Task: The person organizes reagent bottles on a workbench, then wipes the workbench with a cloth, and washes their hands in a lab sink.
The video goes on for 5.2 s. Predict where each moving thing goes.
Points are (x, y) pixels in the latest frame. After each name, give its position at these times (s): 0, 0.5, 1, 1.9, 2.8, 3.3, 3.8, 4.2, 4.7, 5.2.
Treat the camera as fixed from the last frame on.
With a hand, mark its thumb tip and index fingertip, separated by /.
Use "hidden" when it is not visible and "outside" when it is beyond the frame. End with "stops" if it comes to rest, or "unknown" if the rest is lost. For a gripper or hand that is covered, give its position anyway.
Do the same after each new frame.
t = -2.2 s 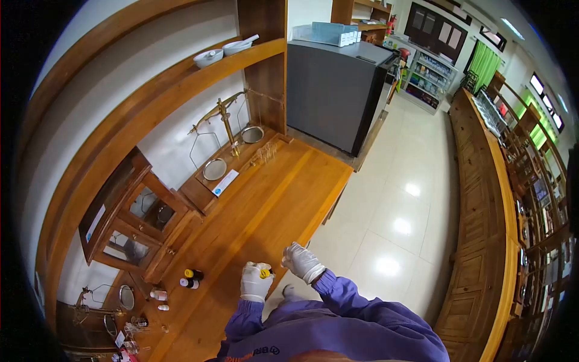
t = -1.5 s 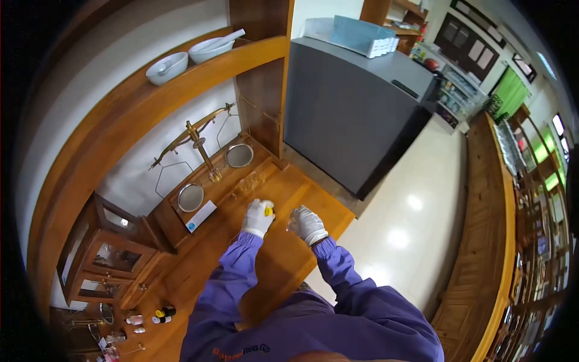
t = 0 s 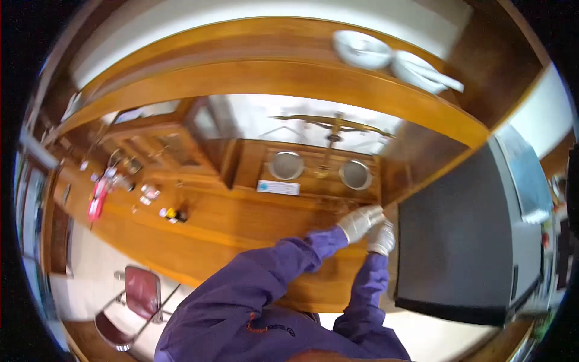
pair of dark reagent bottles: (173, 214) (173, 214) (210, 230) (312, 262) (370, 244) (363, 241) (369, 242) stops
yellow bottle cap: (171, 213) (171, 213) (171, 213) (171, 213) (171, 213) (171, 213) (171, 213) (171, 213) (372, 260) (376, 248)
left hand: (368, 223)/(380, 216) (158, 231)/(155, 225) (162, 240)/(156, 229) (198, 244)/(199, 230) (254, 255)/(255, 240) (252, 258)/(249, 243) (201, 266)/(197, 253) (188, 264)/(184, 248) (240, 268)/(241, 252) (245, 271)/(244, 256)
right hand: (374, 224)/(380, 221) (206, 225)/(206, 209) (159, 218)/(164, 213) (309, 253)/(318, 256) (367, 240)/(378, 236) (362, 241)/(385, 229) (371, 240)/(370, 235) (378, 272)/(383, 269) (367, 260)/(377, 256) (370, 247)/(378, 246)

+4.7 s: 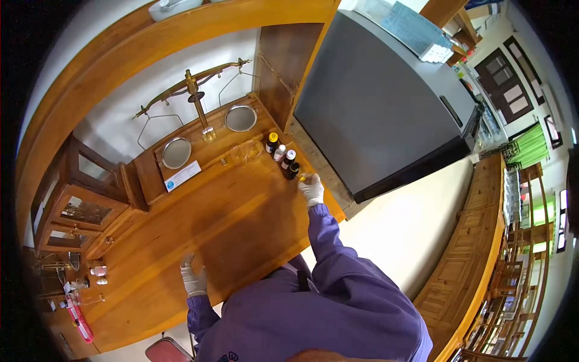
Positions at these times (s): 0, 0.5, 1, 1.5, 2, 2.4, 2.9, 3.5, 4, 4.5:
yellow bottle cap: (303, 178) (296, 164) stops
brown bottle with yellow cap: (77, 324) (77, 324) (77, 324) (77, 324) (77, 324) (77, 324) (77, 324) (73, 317) (70, 311) (69, 311)
left hand: (202, 269)/(191, 255) (207, 269)/(195, 256) (207, 272)/(195, 259) (189, 295)/(174, 286) (148, 348)/(138, 346) outside unknown
right hand: (299, 181)/(305, 173) (292, 168)/(297, 162) (288, 171)/(297, 158) (284, 204)/(293, 193) (152, 298)/(144, 289) (127, 289)/(115, 282) (120, 294)/(108, 284) (88, 312)/(78, 305) (87, 313)/(77, 305) (65, 314)/(58, 304)

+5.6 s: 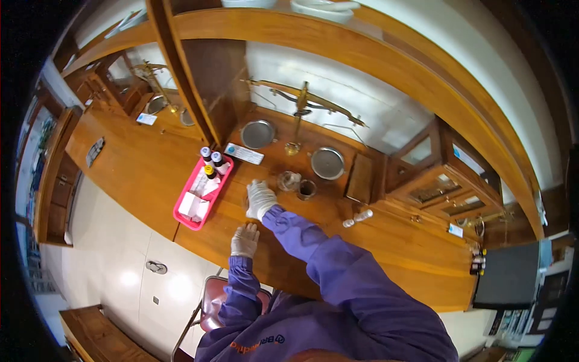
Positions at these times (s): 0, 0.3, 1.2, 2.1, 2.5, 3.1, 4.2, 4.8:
large clear glass beaker: (252, 199) (249, 224) (394, 277) (457, 245) (457, 245) (462, 246) stops
left hand: (238, 226)/(245, 223) (242, 235)/(256, 226) (366, 285)/(369, 285) (393, 283)/(394, 279) (404, 294)/(404, 288) (391, 306)/(390, 300) (311, 310)/(305, 304) (283, 226)/(266, 215)
right hand: (253, 206)/(252, 190) (257, 237)/(261, 219) (421, 298)/(426, 285) (470, 257)/(475, 246) (472, 255)/(474, 245) (472, 256)/(480, 241) (396, 261)/(400, 246) (313, 203)/(316, 177)

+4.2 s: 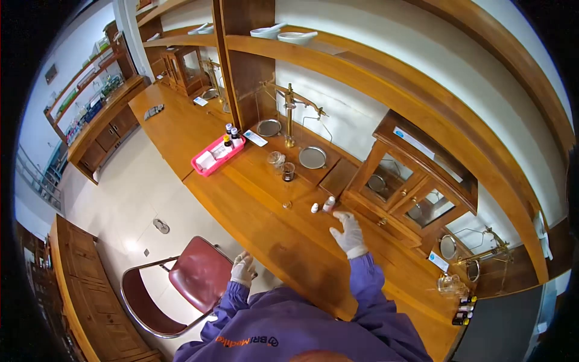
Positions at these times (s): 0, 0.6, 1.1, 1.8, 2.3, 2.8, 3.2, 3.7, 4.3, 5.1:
small beaker of dark liquid: (288, 172) (288, 172) (287, 173) (287, 174) (296, 175) (321, 210) (364, 275) (409, 304) (432, 281) (435, 280)
clear glass flask with funnel: (276, 161) (276, 161) (276, 165) (274, 156) (262, 152) (251, 192) (306, 242) (363, 283) (402, 302) (436, 293)
left hand: (247, 257)/(247, 252) (261, 191)/(252, 179) (278, 174)/(271, 165) (283, 162)/(279, 157) (271, 160)/(268, 152) (258, 199)/(253, 188) (310, 251)/(308, 235) (361, 291)/(364, 278) (401, 304)/(400, 294) (433, 297)/(432, 287)
right hand: (332, 230)/(337, 214) (285, 174)/(293, 157) (284, 171)/(288, 160) (284, 173)/(285, 161) (293, 172)/(295, 160) (316, 205)/(324, 191) (366, 279)/(374, 271) (412, 309)/(418, 305) (443, 283)/(443, 282) (451, 284)/(452, 275)

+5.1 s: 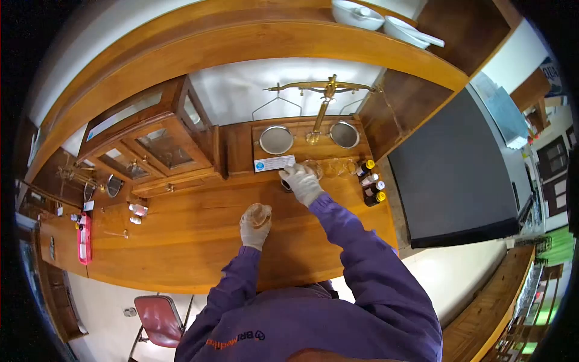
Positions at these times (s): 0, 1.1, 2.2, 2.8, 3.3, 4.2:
clear glass flask with funnel: (258, 215) (267, 181) stops
glass measuring cylinder: (119, 233) (119, 233) (119, 233) (125, 227) (145, 250) (251, 226)
left hand: (270, 216)/(259, 208) (271, 194)/(253, 180) (119, 246)/(108, 244) (123, 232)/(122, 229) (139, 253)/(143, 250) (255, 239)/(250, 224)
right hand: (294, 182)/(284, 172) (300, 239)/(291, 225) (157, 278)/(146, 264) (153, 277)/(146, 261) (157, 271)/(150, 257) (247, 230)/(248, 226)

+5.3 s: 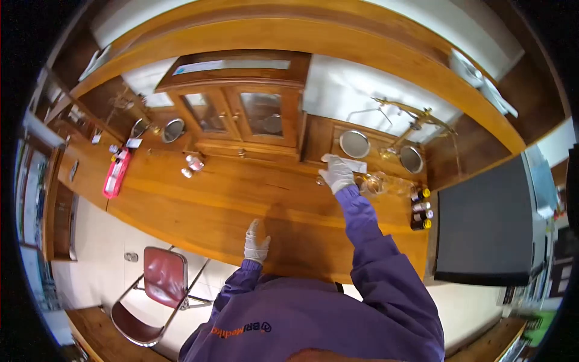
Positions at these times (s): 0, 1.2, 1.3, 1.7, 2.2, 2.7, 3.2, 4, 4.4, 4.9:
white bottle with pink label: (194, 163) hidden hidden (205, 188) (398, 237) (442, 201) (433, 199) stops
tiny white dropper bottle: (186, 173) hidden hidden (190, 193) (249, 240) (344, 246) (360, 237) (420, 210) (421, 211) (422, 215)
left hand: (268, 238)/(256, 221) (188, 169)/(188, 164) (190, 171)/(192, 165) (195, 197)/(196, 194) (258, 241)/(256, 235) (347, 246)/(346, 241) (360, 238)/(359, 233) (417, 213)/(418, 210) (419, 211)/(420, 208) (372, 250)/(375, 228)
right hand: (321, 170)/(326, 157) (186, 164)/(186, 156) (191, 162)/(197, 155) (203, 191)/(206, 187) (399, 240)/(401, 237) (446, 200)/(447, 200) (432, 198)/(435, 200) (427, 251)/(430, 248) (417, 258)/(420, 254) (398, 241)/(406, 228)

